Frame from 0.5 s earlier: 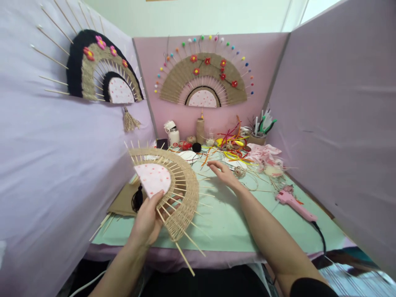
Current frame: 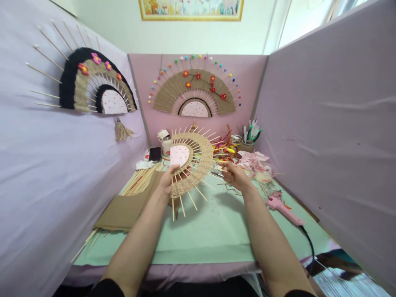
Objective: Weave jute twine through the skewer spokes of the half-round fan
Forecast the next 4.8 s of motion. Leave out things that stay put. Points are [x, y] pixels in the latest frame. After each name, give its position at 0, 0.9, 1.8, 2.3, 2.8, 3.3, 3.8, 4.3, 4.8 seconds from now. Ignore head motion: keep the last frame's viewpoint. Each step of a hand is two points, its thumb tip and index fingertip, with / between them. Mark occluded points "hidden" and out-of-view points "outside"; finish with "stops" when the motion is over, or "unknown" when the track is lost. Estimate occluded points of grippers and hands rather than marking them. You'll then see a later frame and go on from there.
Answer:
half-round woven skewer fan: [191, 160] [187, 165] [184, 165] [180, 162] [179, 162] [176, 160] [176, 161] [180, 162] [174, 161]
left hand: [180, 166]/[188, 165] [176, 169]/[184, 166] [174, 167]/[182, 165] [178, 168]/[184, 165] [179, 168]/[184, 166] [177, 168]/[186, 167] [177, 168]/[184, 166] [184, 172]/[189, 169] [184, 175]/[187, 170]
right hand: [228, 161]/[221, 165] [230, 158]/[229, 164] [220, 168]/[222, 171] [185, 205]/[176, 195] [184, 198]/[180, 207] [193, 186]/[194, 193] [193, 202]/[195, 209] [190, 196]/[191, 202] [203, 184]/[203, 190]

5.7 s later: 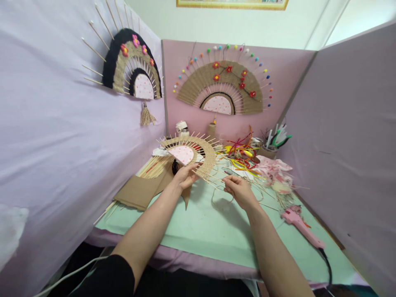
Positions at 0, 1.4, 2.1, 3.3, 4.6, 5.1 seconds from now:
half-round woven skewer fan: [191, 154] [201, 166] [201, 166] [201, 167] [211, 151] [201, 152]
small bundle of jute twine: [247, 184] [246, 182] [246, 182] [232, 187] [238, 189] [236, 189]
left hand: [198, 166]/[201, 162] [210, 177]/[218, 178] [212, 179]/[217, 174] [203, 169]/[215, 173] [202, 158]/[209, 163] [194, 159]/[199, 164]
right hand: [223, 179]/[223, 182] [224, 175]/[224, 179] [225, 178]/[229, 181] [235, 179]/[234, 180] [241, 172]/[243, 180] [238, 174]/[238, 179]

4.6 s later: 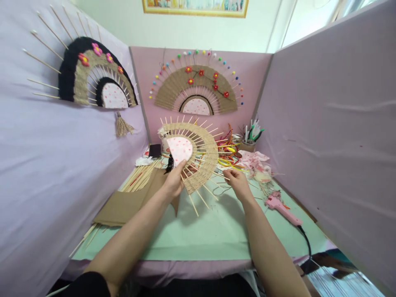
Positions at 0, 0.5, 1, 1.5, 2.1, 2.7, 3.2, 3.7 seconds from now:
half-round woven skewer fan: [192, 155] [184, 156] [191, 159] [198, 162] [188, 159] [184, 158] [188, 161] [191, 165]
left hand: [185, 163]/[193, 166] [178, 165]/[183, 169] [179, 168]/[186, 173] [184, 172]/[192, 174] [174, 168]/[185, 167] [173, 166]/[182, 164] [173, 166]/[184, 167] [172, 168]/[182, 167]
right hand: [223, 170]/[226, 178] [220, 173]/[222, 178] [216, 178]/[216, 181] [216, 179]/[211, 173] [220, 172]/[220, 175] [224, 170]/[224, 174] stops

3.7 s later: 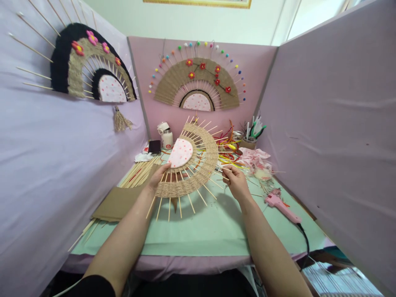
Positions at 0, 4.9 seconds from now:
half-round woven skewer fan: [191, 161] [188, 182]
right hand: [223, 168]/[223, 171] [230, 169]/[231, 158]

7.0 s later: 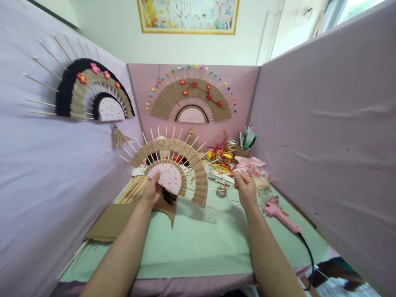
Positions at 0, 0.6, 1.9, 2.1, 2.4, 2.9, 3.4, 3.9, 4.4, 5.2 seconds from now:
half-round woven skewer fan: [171, 169] [171, 169] [170, 168] [171, 168] [169, 168] [164, 165] [166, 163] [169, 165] stops
right hand: [234, 173]/[229, 175] [236, 172]/[229, 174] [224, 180]/[209, 184] [221, 181]/[209, 185] [219, 182]/[210, 184] [216, 183]/[212, 180] [227, 178]/[218, 182] [225, 181]/[210, 186] [220, 187]/[214, 189] [211, 193]/[208, 196]

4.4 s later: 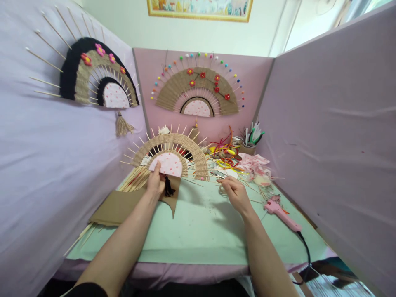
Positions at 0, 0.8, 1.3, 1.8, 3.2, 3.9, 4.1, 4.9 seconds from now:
half-round woven skewer fan: [171, 158] [172, 157] [178, 160] [180, 162] [176, 162] [175, 162] [179, 164] [179, 162]
left hand: [160, 162]/[160, 160] [160, 164]/[161, 161] [165, 164]/[165, 162] stops
right hand: [223, 181]/[217, 183] [214, 187]/[210, 190] [217, 184]/[216, 194] [213, 186]/[215, 196] [223, 187]/[228, 192] [225, 183]/[226, 187] [216, 187]/[219, 195] [211, 190]/[213, 202]

